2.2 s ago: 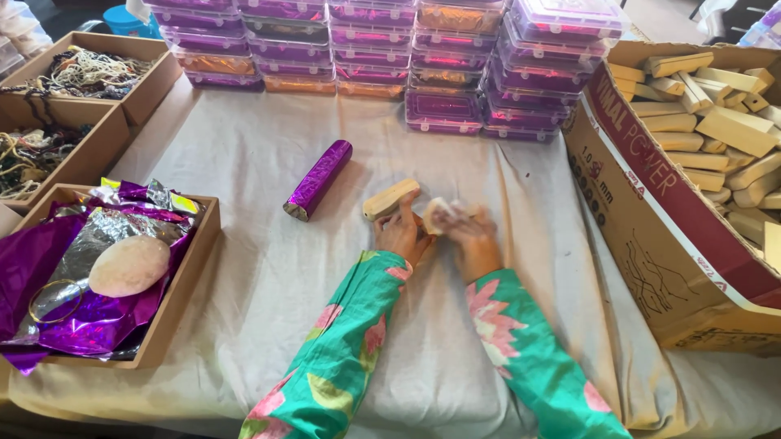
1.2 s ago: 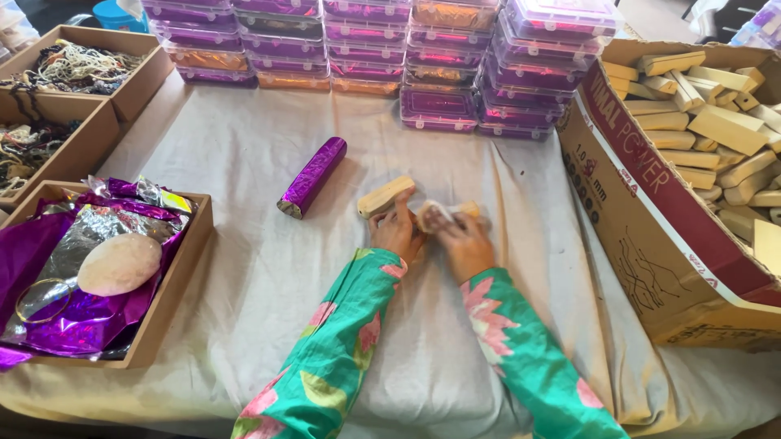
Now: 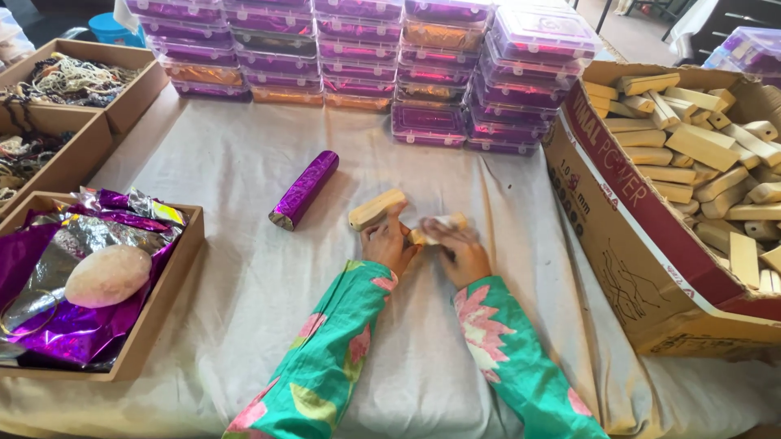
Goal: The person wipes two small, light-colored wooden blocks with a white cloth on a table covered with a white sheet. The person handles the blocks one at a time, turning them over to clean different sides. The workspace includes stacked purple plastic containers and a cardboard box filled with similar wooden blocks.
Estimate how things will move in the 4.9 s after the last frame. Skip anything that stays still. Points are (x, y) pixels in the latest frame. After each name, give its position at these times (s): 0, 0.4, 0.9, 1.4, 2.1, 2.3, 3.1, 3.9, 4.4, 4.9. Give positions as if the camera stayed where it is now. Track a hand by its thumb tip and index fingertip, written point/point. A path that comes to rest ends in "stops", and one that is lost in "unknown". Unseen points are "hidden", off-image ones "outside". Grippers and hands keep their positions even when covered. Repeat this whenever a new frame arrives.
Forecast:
small white cloth: (437, 226) (449, 218) (451, 218) (454, 216) (418, 234) (454, 220) (428, 231) (450, 227) (443, 228) (427, 232)
left hand: (419, 249)/(401, 203) (418, 250)/(402, 202) (418, 251)/(399, 200) (418, 251)/(397, 198) (416, 250)/(401, 201) (420, 253)/(409, 209) (415, 252)/(407, 210) (415, 251)/(404, 208) (416, 253)/(407, 209) (416, 253)/(417, 219)
right hand: (447, 251)/(428, 223) (461, 235)/(444, 210) (463, 236)/(449, 212) (462, 240)/(449, 215) (435, 254)/(419, 235) (462, 241)/(449, 219) (431, 261)/(419, 240) (459, 249)/(443, 226) (450, 250)/(436, 226) (440, 257)/(423, 234)

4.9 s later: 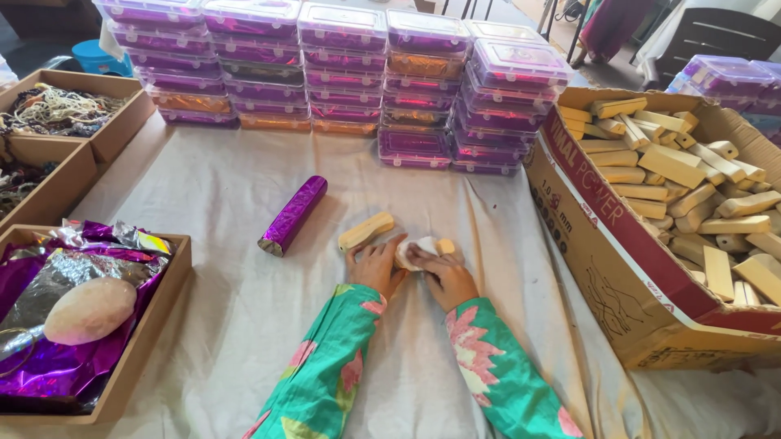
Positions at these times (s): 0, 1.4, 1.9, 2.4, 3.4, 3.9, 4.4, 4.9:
small white cloth: (415, 251) (427, 268) (427, 268) (427, 268) (420, 248) (420, 249) (414, 251) (401, 261)
left hand: (404, 273)/(404, 239) (397, 271)/(408, 245) (397, 272)/(406, 243) (397, 272)/(405, 246) (405, 275)/(393, 227) stops
right hand: (428, 276)/(411, 253) (555, 53)/(597, 8) outside (422, 246)/(424, 244) (429, 273)/(410, 249) (426, 275)/(410, 256) (425, 276)/(409, 259) (412, 283)/(395, 262)

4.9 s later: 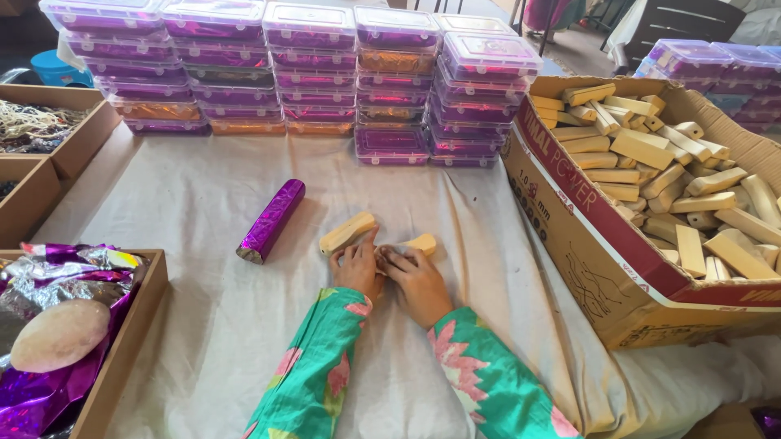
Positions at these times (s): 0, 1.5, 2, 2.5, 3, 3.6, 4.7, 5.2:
small light wooden block: (411, 249) (406, 250) (399, 252) (405, 252) (404, 251) (407, 248) (437, 250) (401, 234)
small white cloth: (386, 260) (426, 238) (405, 241) (417, 239) (417, 240) (398, 249) (447, 221) (418, 261)
left hand: (384, 274)/(373, 226) (392, 271)/(382, 238) (390, 269)/(381, 234) (389, 272)/(380, 225) (389, 267)/(384, 232) (396, 264)/(388, 234) (427, 274)/(426, 248) (415, 267)/(391, 213)
right hand: (398, 281)/(379, 261) (442, 257)/(426, 235) (422, 259)/(406, 238) (432, 261)/(413, 238) (431, 259)/(412, 238) (416, 265)/(398, 247) (459, 227)/(440, 218) (422, 241)/(406, 231)

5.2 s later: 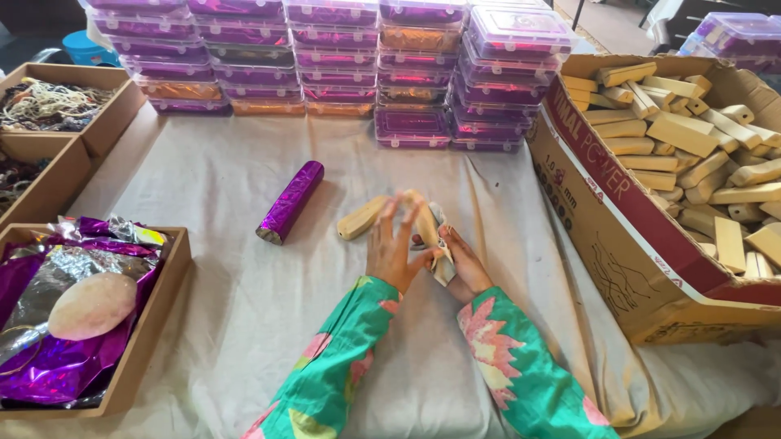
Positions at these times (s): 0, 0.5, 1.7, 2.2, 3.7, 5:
small light wooden block: (425, 222) (437, 236) (425, 238) (457, 247) (440, 230) (437, 219)
small white cloth: (441, 250) (464, 229) (446, 239) (472, 222) (456, 240) (453, 248)
left hand: (438, 256)/(415, 201) (422, 243)/(416, 222) (427, 251)/(409, 208) (450, 257)/(444, 240) (450, 274)/(405, 194) (439, 259)/(412, 194)
right hand: (446, 230)/(429, 219) (474, 219)/(460, 221) (440, 237)/(433, 236) (481, 220)/(468, 212) (450, 227)/(435, 220) (449, 234)/(438, 219)

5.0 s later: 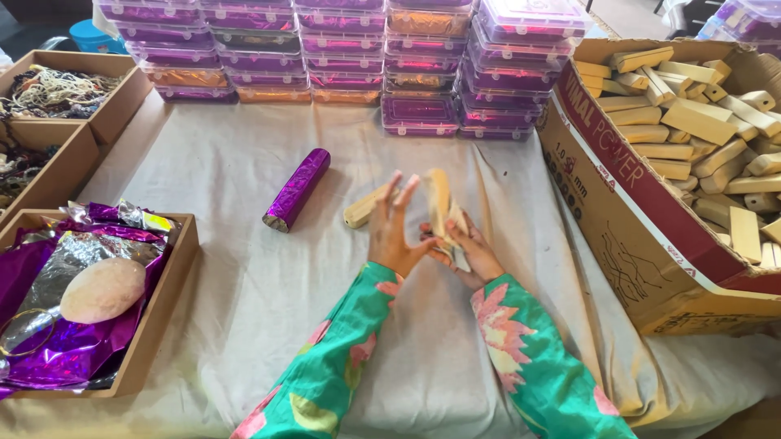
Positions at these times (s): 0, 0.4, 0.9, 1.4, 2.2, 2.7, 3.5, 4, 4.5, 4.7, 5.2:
small light wooden block: (441, 207) (449, 221) (475, 231) (429, 220) (476, 233) (413, 219) (479, 242) (419, 210) (445, 213) stops
small light wooden block: (369, 206) (369, 206) (369, 206) (369, 206) (369, 206) (369, 206) (369, 206) (369, 206) (387, 199) (452, 212) (469, 235)
small white cloth: (456, 237) (481, 208) (488, 207) (447, 228) (488, 210) (432, 232) (497, 197) (440, 231) (472, 218) (493, 201) (474, 205)
left hand: (442, 248)/(415, 182) (434, 235)/(414, 191) (460, 261)/(450, 204) (443, 254)/(410, 187) (468, 267)/(469, 235) (439, 261)/(392, 183) (466, 277)/(464, 238) (429, 249)/(387, 185) (385, 218)/(371, 193) (442, 236)/(426, 211) (466, 274)/(457, 214)
right hand: (453, 223)/(442, 207) (481, 208)/(471, 205) (492, 205)/(471, 201) (440, 229)/(431, 216) (492, 207)/(467, 209) (426, 237)/(420, 220) (509, 204)/(480, 202) (436, 229)/(431, 214) (467, 218)/(468, 197) (508, 204)/(483, 190) (485, 209)/(457, 203)

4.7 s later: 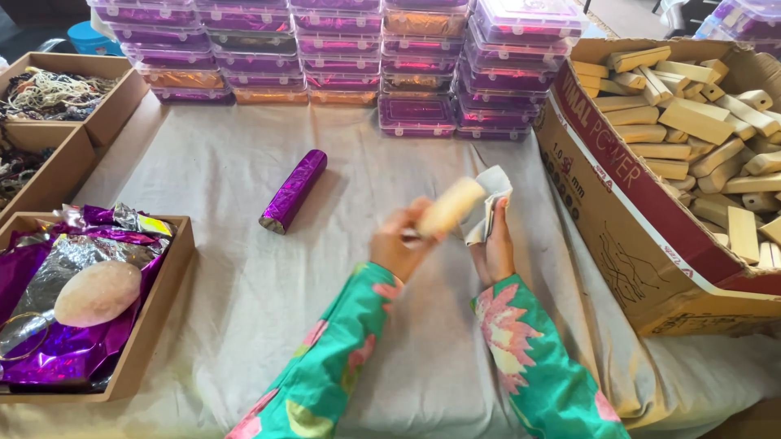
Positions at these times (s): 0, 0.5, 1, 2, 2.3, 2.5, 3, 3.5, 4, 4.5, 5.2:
small light wooden block: (449, 209) (466, 232) (424, 226) (420, 236) (425, 230) (424, 231) (428, 233) (434, 231) (428, 229) (434, 233) (432, 234)
small white cloth: (491, 199) (472, 203) (446, 228) (419, 239) (422, 236) (425, 228) (450, 217) (479, 215) (420, 234) (413, 242) (437, 233)
left hand: (440, 234)/(425, 209) (465, 271)/(455, 212) (424, 243)/(408, 192) (409, 238)/(399, 202) (403, 243)/(402, 201) (407, 242)/(399, 205) (410, 246)/(405, 208) (412, 245)/(415, 226) (415, 248)/(390, 192) (406, 254)/(382, 197) (414, 250)/(392, 194)
right hand: (506, 202)/(481, 188) (483, 207)/(455, 201) (444, 222)/(432, 221) (435, 253)/(417, 238) (436, 252)/(418, 231) (441, 244)/(421, 222) (467, 233)/(458, 210) (487, 236)/(493, 207) (438, 254)/(420, 222) (413, 261)/(404, 231) (436, 245)/(437, 216)

